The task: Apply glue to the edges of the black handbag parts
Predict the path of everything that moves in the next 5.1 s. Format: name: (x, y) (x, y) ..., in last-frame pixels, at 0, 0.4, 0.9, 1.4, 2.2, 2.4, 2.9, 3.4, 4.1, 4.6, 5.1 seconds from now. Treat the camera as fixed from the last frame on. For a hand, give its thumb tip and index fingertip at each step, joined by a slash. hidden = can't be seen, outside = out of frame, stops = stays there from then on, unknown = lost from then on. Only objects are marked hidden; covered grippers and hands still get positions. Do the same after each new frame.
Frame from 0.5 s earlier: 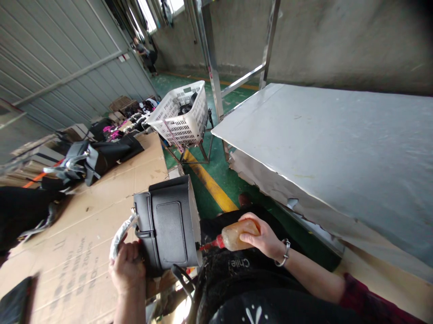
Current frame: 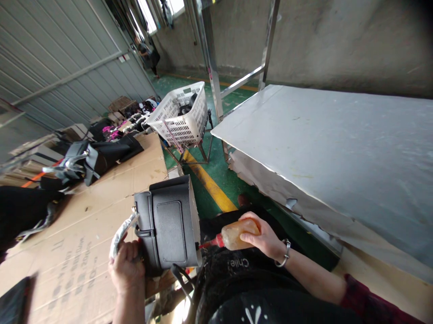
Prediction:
glue squeeze bottle with red nozzle: (235, 236) (234, 235) (236, 232) (233, 231) (240, 225) (240, 221) (235, 211) (226, 215) (224, 225) (225, 225) (226, 229)
black handbag with white-wrapped handle: (166, 226) (167, 226) (169, 225) (169, 225) (168, 231) (166, 219) (137, 222) (143, 230) (151, 240) stops
left hand: (130, 242)/(126, 235) (131, 239)/(127, 235) (130, 237)/(128, 237) (130, 237)/(123, 250) (135, 225)/(139, 219) (128, 213)/(127, 213) (111, 257)/(111, 250) unknown
right hand: (240, 235)/(240, 224) (239, 235)/(239, 224) (238, 231)/(239, 222) (237, 231)/(238, 220) (243, 222)/(244, 215) (244, 219)/(244, 212) (240, 209)/(240, 202) (228, 213)/(230, 205) (228, 220)/(229, 216) (229, 220)/(230, 214) (227, 226)/(228, 219)

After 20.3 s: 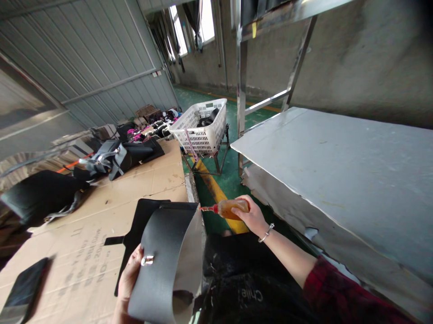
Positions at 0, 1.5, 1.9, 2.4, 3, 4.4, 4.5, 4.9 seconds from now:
glue squeeze bottle with red nozzle: (231, 209) (234, 235) (236, 253) (236, 234) (240, 263) (255, 246) (255, 241) (249, 235)
black handbag body with gold clasp and flap: (164, 259) (167, 260) (169, 259) (168, 260) (168, 260) (152, 228) (146, 224) (157, 248)
left hand: (147, 249)/(142, 248) (150, 252)/(152, 243) (152, 252)/(153, 244) (151, 251)/(154, 247) (154, 251)/(153, 256) (129, 222)/(130, 210) (123, 236)/(124, 224) (153, 275)/(153, 265)
right hand: (231, 209)/(236, 203) (236, 230)/(238, 226) (239, 247)/(239, 239) (238, 230)/(241, 226) (242, 258)/(243, 251) (259, 237)/(248, 234) (260, 234)/(252, 231) (254, 232)/(252, 226)

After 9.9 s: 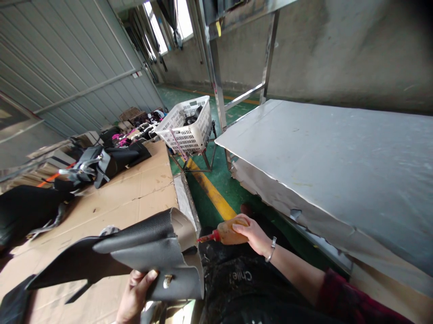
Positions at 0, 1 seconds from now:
left hand: (156, 271)/(156, 271) (152, 283)/(153, 281)
right hand: (232, 227)/(234, 225) (236, 237)/(238, 228)

